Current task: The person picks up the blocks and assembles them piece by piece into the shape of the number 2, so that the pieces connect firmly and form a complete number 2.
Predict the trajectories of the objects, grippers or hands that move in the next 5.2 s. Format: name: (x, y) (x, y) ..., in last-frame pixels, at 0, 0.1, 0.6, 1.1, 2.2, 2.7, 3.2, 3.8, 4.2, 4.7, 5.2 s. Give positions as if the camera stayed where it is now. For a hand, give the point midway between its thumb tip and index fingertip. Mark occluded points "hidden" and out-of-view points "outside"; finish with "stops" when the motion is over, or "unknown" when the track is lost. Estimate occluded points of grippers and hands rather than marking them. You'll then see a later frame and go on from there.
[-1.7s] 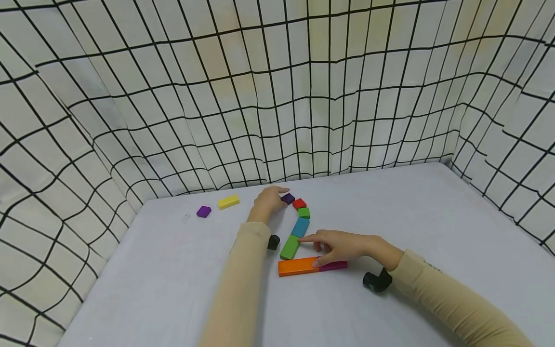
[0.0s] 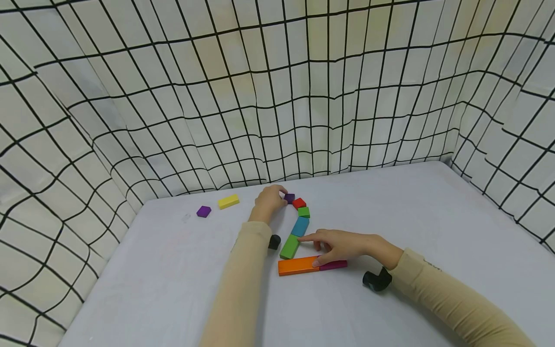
left hand: (276, 198) (275, 198) (274, 198) (273, 196) (237, 191) (218, 195) (214, 198) (214, 202) (214, 204) stops

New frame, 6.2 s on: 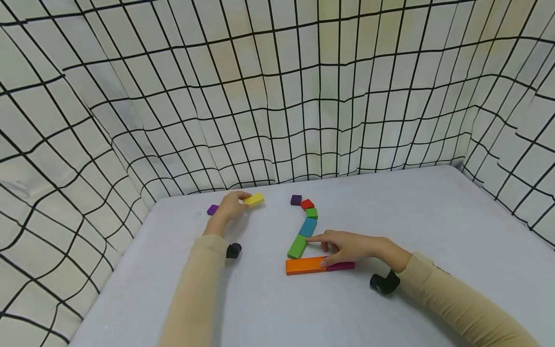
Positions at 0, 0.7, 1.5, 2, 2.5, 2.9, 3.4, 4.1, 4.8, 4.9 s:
yellow rectangular block: (254, 200) (265, 201) (273, 202) (276, 202) stops
left hand: (240, 200) (251, 200) (258, 201) (262, 202) stops

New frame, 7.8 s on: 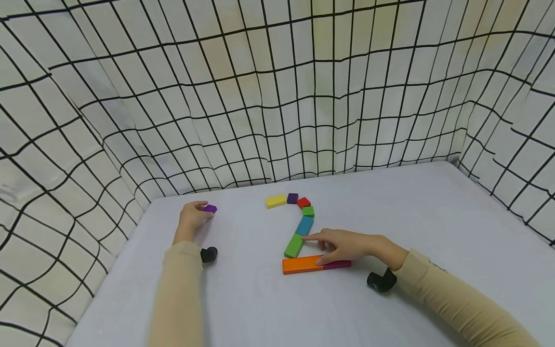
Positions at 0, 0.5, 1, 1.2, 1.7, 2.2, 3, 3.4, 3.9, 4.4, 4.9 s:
bright purple square block: (210, 209) (215, 205) (223, 202) (226, 202) (234, 203) (241, 203) (253, 201) (256, 203) (259, 205) stops
left hand: (200, 209) (206, 205) (213, 201) (216, 201) (225, 202) (231, 201) (243, 201) (246, 202) (248, 204) stops

